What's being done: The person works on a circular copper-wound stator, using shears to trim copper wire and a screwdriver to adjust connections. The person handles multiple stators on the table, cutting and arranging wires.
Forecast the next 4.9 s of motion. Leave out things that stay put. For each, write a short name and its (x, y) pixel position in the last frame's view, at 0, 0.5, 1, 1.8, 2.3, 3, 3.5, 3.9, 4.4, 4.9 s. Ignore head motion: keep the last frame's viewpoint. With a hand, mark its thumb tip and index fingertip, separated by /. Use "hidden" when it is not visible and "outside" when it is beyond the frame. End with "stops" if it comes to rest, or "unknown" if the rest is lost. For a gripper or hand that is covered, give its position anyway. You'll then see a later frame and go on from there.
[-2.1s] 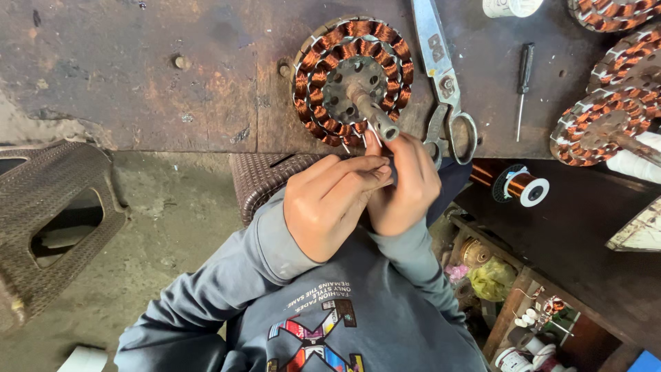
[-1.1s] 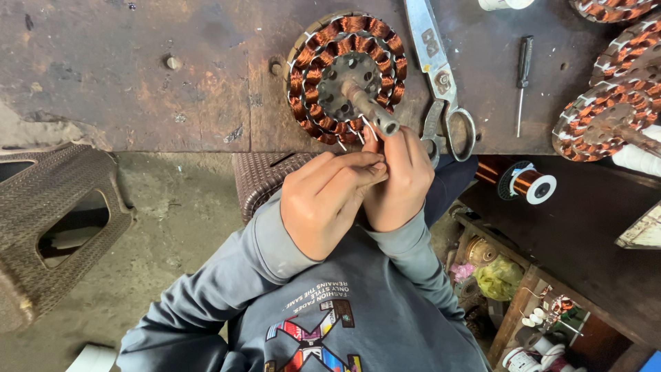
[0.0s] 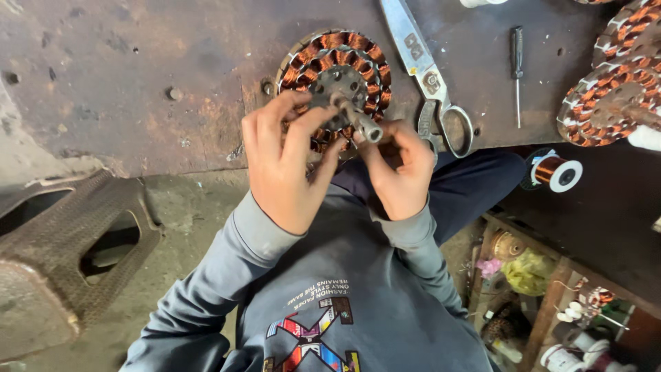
copper-wound stator with shaft: (334, 89) (341, 86) (338, 90) (335, 95) (338, 97) (344, 100) (344, 104) (333, 93) (331, 85) (331, 85)
left hand: (334, 143)/(324, 111) (334, 121)/(301, 85) (326, 117)/(277, 70) (322, 124)/(276, 80) (323, 119)/(283, 77) (305, 85)/(299, 64) (315, 104)/(301, 40) (315, 109)/(299, 51) (281, 204)/(287, 199) (340, 164)/(356, 145)
right hand: (358, 140)/(368, 137) (366, 131)/(382, 130) (367, 128)/(377, 126) (365, 132)/(381, 127) (369, 134)/(382, 122) (384, 189)/(390, 184) (358, 185)/(364, 183) (337, 186)/(353, 181) (342, 185)/(351, 181) (367, 191)/(365, 192)

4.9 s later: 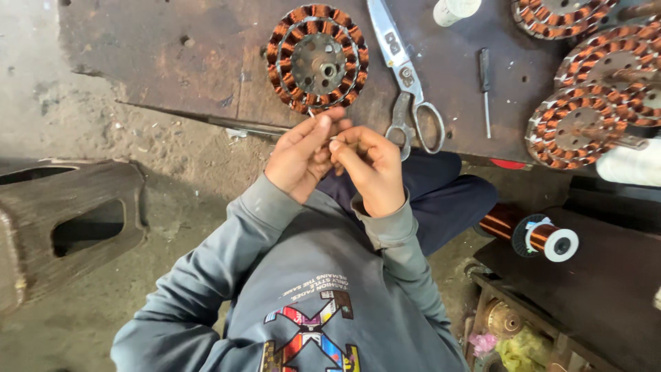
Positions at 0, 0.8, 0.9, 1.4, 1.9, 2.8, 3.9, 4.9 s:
left hand: (316, 128)/(333, 118) (288, 114)/(291, 112) (282, 109)/(289, 109) (337, 124)/(339, 114) (331, 152)/(331, 140) (304, 124)/(316, 119) (303, 115)/(307, 112) (313, 122)/(317, 118)
right hand: (334, 146)/(333, 149) (342, 84)/(334, 84) (343, 85)/(339, 86) (327, 135)/(326, 116) (325, 116)/(326, 113) (327, 126)/(332, 122) (341, 94)/(348, 97) (311, 136)/(315, 125)

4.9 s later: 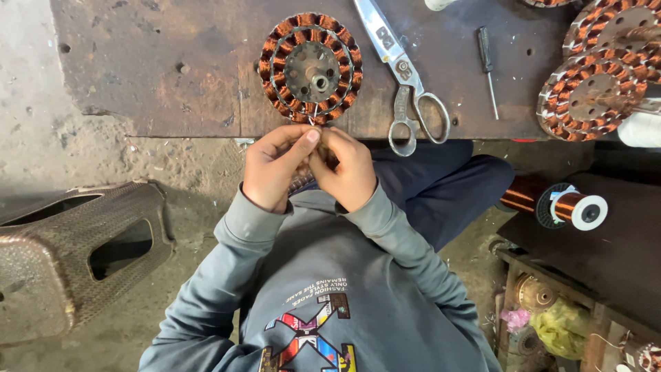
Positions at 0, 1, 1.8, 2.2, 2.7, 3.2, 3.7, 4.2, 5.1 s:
left hand: (311, 136)/(315, 131) (355, 143)/(359, 130) (308, 135)/(314, 133) (326, 152)/(322, 142) (313, 150)/(319, 142) (307, 146)/(302, 134) (316, 164)/(312, 143) (315, 163)/(316, 152) (313, 155)/(303, 143)
right hand: (311, 150)/(313, 140) (317, 177)/(315, 153) (336, 132)/(338, 134) (331, 136)/(330, 133) (326, 154)/(319, 153) (346, 134)/(342, 142) (329, 142)/(327, 146) (331, 150)/(327, 152) (341, 137)/(336, 145)

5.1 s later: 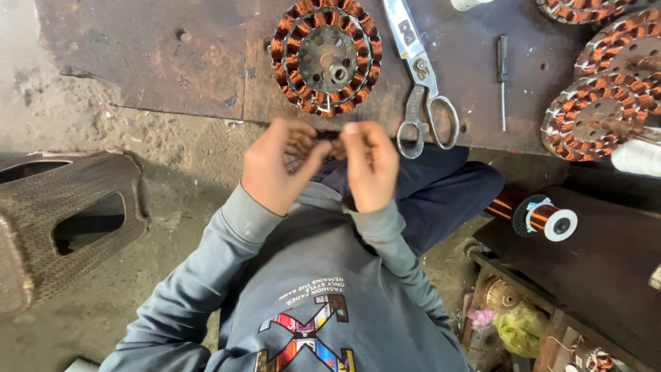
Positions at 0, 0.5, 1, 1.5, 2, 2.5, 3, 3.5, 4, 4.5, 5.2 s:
left hand: (320, 146)/(311, 131) (323, 159)/(322, 147) (320, 154)/(324, 140) (320, 149)/(321, 140) (315, 145)/(310, 131) (323, 163)/(322, 153) (322, 118)/(325, 102) (313, 96)/(316, 83) (334, 134)/(340, 111) (325, 117)/(339, 108) (324, 115)/(332, 112)
right hand: (350, 128)/(343, 136) (333, 138)/(329, 134) (331, 147)/(322, 145) (335, 147)/(330, 152) (347, 131)/(344, 135) (327, 118)/(328, 118) (351, 101)/(360, 101) (335, 149)/(342, 148) (351, 140)/(359, 141) (332, 129)/(338, 125) (355, 112)/(360, 110)

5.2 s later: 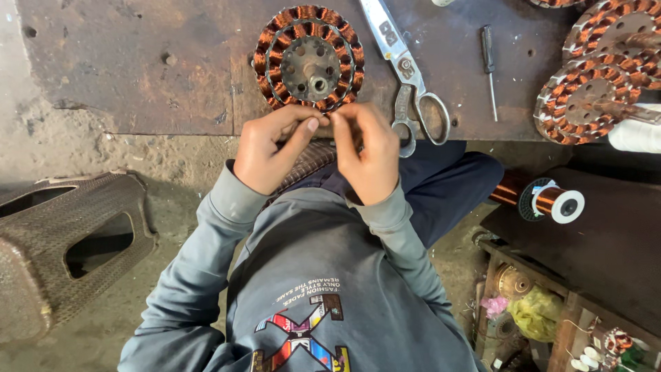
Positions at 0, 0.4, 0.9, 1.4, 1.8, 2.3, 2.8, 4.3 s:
large metal shears: (406, 68) (409, 82) (390, 187) (375, 193) (372, 198) (372, 193) (373, 188) (359, 104)
left hand: (312, 124)/(319, 120) (319, 128)/(324, 119) (319, 128)/(327, 116) (314, 127)/(320, 115) (313, 126)/(320, 116) (310, 122)/(315, 113) (311, 124)/(314, 113) (274, 134)/(259, 113)
right hand: (341, 118)/(346, 117) (401, 148)/(421, 123) (377, 228)/(383, 219) (361, 234)/(384, 220) (361, 240)/(381, 224) (357, 230)/(381, 218) (359, 222)/(390, 216) (293, 150)/(302, 143)

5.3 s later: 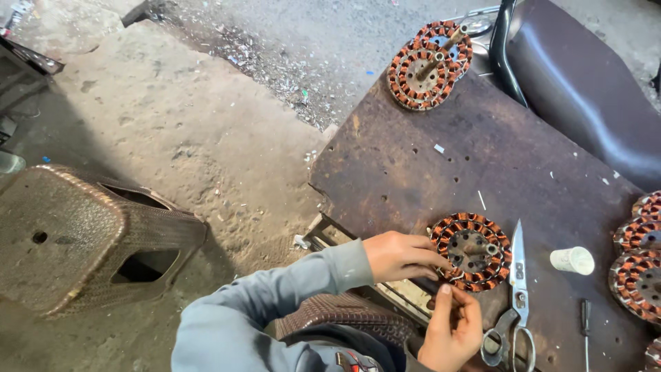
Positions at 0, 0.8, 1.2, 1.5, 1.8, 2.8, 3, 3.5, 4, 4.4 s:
left hand: (429, 279)/(444, 269) (446, 266)/(451, 266) (450, 256)/(458, 258) (447, 260)/(453, 257) (449, 262)/(447, 260) (439, 262)/(451, 259) (441, 259)/(451, 255) (441, 262)/(450, 255) (460, 237)/(463, 230) (461, 268)/(466, 259)
right hand: (446, 288)/(449, 288) (441, 277)/(446, 279) (453, 271)/(457, 268) (434, 272)/(440, 270) (461, 273)/(463, 275) (453, 266)/(462, 270) (456, 265)/(462, 263) (455, 267)/(459, 263) (478, 284)/(492, 286) (482, 288)/(489, 286)

